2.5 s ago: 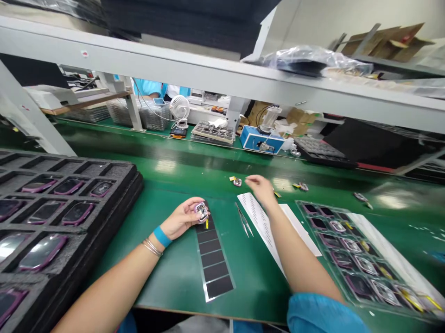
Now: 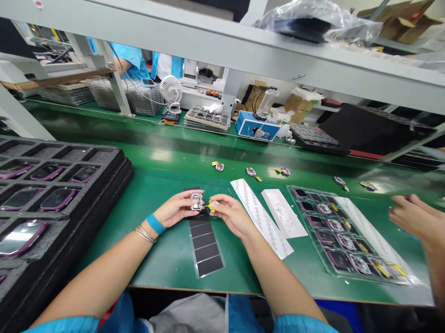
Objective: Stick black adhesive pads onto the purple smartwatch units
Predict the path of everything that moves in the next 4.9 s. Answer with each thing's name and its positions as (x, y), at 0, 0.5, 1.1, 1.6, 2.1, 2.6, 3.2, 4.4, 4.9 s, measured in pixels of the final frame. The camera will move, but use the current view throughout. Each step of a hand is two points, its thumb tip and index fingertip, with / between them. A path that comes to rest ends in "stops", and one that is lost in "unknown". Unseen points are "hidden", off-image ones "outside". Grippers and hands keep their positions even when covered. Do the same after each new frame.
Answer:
purple smartwatch unit: (197, 202) (199, 215) (194, 200) (197, 200) (199, 206) (200, 208) (200, 208) (0, 203) (63, 146)
purple smartwatch unit: (220, 166) (220, 166) (220, 166) (220, 166) (220, 166) (220, 166) (220, 166) (220, 166) (196, 162)
left hand: (198, 202)/(202, 192) (207, 211)/(209, 208) (199, 195)/(201, 190) (198, 197)/(201, 190) (206, 202)/(206, 197) (208, 206)/(209, 202) (207, 206)/(209, 202) (40, 197)/(77, 174) (87, 150)/(78, 150)
right hand: (213, 206)/(212, 200) (206, 203)/(200, 197) (205, 211)/(202, 209) (205, 207)/(203, 210) (207, 208)/(211, 209) (203, 211)/(208, 207) (207, 199)/(207, 200) (183, 188)/(181, 181) (194, 168)/(196, 159)

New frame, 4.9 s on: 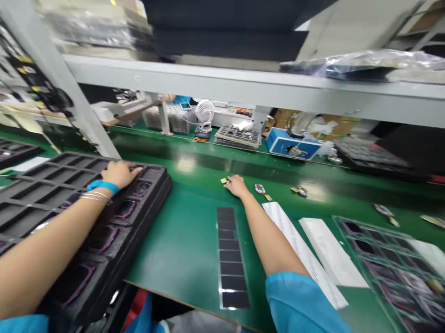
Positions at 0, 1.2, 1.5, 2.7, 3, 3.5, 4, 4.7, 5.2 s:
purple smartwatch unit: (229, 182) (235, 232) (235, 233) (235, 231) (232, 226) (234, 231) (232, 230) (234, 240) (228, 236)
left hand: (144, 169)/(138, 168) (236, 243)/(239, 223) (236, 244)/(239, 224) (239, 240)/(236, 223) (234, 231)/(233, 216) (234, 239)/(235, 221) (235, 240)/(235, 222) (237, 241)/(239, 233) (236, 232)/(236, 230)
right hand: (225, 186)/(227, 178) (237, 239)/(237, 238) (236, 239)/(237, 241) (242, 228)/(235, 226) (244, 228)/(240, 223) (242, 232)/(239, 232) (241, 233)/(234, 233) (242, 233)/(235, 225) (235, 228)/(229, 223)

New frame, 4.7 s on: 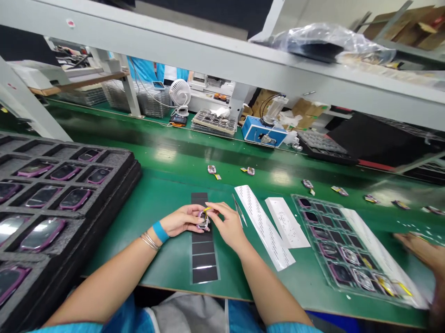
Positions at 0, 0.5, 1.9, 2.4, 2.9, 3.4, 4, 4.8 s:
purple smartwatch unit: (203, 220) (198, 218) (197, 217) (197, 218) (199, 218) (199, 216) (201, 214) (109, 152)
purple smartwatch unit: (211, 169) (211, 169) (211, 169) (211, 169) (211, 169) (211, 169) (211, 169) (185, 163)
left hand: (205, 221)/(208, 214) (205, 213)/(206, 211) (206, 212)/(207, 208) (207, 214)/(207, 212) (206, 214)/(208, 211) (202, 218)/(207, 209) (209, 216)/(212, 209) (118, 156)/(112, 149)
right hand: (210, 213)/(204, 206) (204, 209)/(199, 205) (203, 218)/(208, 218) (202, 220)/(209, 216) (207, 210)/(207, 211) (204, 217)/(197, 216) (201, 220)/(201, 204) (184, 163)/(190, 164)

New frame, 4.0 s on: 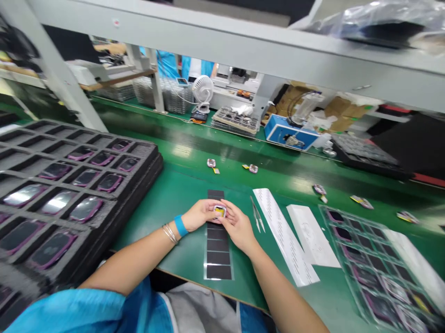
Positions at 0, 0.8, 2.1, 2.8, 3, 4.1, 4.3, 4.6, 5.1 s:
purple smartwatch unit: (220, 211) (139, 144) (145, 148) stops
purple smartwatch unit: (211, 163) (206, 159) (247, 202) (228, 205) (229, 209) (228, 209) (227, 210) (223, 209) (219, 202)
left hand: (228, 214)/(231, 208) (146, 148)/(141, 141) (148, 150)/(134, 141) (223, 215)/(227, 201) (223, 220)/(226, 200) (223, 216)/(224, 199) (224, 218)/(223, 201) (224, 216)/(223, 201) (218, 206)/(220, 193)
right hand: (219, 218)/(220, 201) (204, 160)/(209, 161) (241, 206)/(250, 190) (226, 214)/(224, 210) (227, 213)/(224, 213) (225, 205)/(223, 202) (228, 206)/(222, 205) (227, 207)/(221, 207) (220, 214)/(221, 200)

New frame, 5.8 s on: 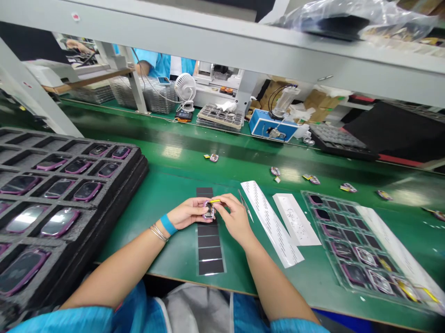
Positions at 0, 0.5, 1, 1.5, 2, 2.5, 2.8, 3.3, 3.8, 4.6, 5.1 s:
purple smartwatch unit: (209, 211) (206, 213) (194, 199) (197, 201) (197, 202) (202, 209) (201, 209) (206, 209) (203, 205) (183, 185) (102, 124)
left hand: (209, 210)/(215, 202) (212, 210)/(215, 207) (197, 193)/(200, 191) (202, 195)/(204, 194) (204, 197)/(204, 197) (210, 204)/(211, 202) (208, 203)/(209, 203) (211, 211)/(214, 206) (204, 201)/(210, 197) (188, 195)/(187, 177) (113, 133)/(98, 116)
right hand: (215, 204)/(210, 200) (213, 204)/(208, 199) (208, 208)/(206, 210) (207, 209)/(206, 209) (212, 207)/(213, 208) (205, 209)/(211, 207) (206, 210)/(208, 207) (210, 201)/(209, 202) (206, 208)/(198, 207) (222, 195)/(222, 188) (220, 198)/(220, 194)

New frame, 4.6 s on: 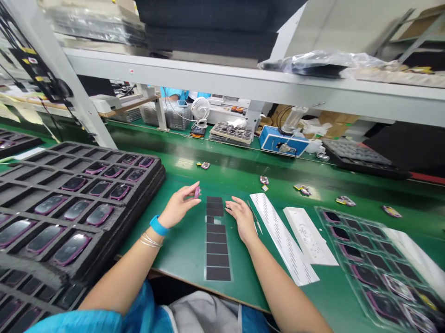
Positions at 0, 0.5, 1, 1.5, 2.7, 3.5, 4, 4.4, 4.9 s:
purple smartwatch unit: (197, 191) (138, 139) (114, 155) (112, 155) (115, 157) (116, 157) (114, 157) (113, 157) (110, 157)
purple smartwatch unit: (205, 166) (205, 166) (205, 166) (205, 166) (205, 166) (205, 166) (205, 166) (182, 159) (211, 186)
left hand: (201, 200)/(201, 185) (144, 146)/(135, 134) (122, 156)/(113, 154) (117, 157)/(109, 152) (117, 159)/(109, 154) (116, 159)/(110, 154) (119, 158)/(110, 153) (125, 134)/(122, 131) (159, 326)/(194, 328)
right hand: (232, 203)/(232, 198) (230, 207)/(230, 203) (153, 161)/(142, 160) (151, 167)/(142, 164) (150, 167)/(143, 164) (151, 167)/(143, 164) (160, 153)/(157, 147) (187, 168)/(188, 164) (211, 188)/(209, 179)

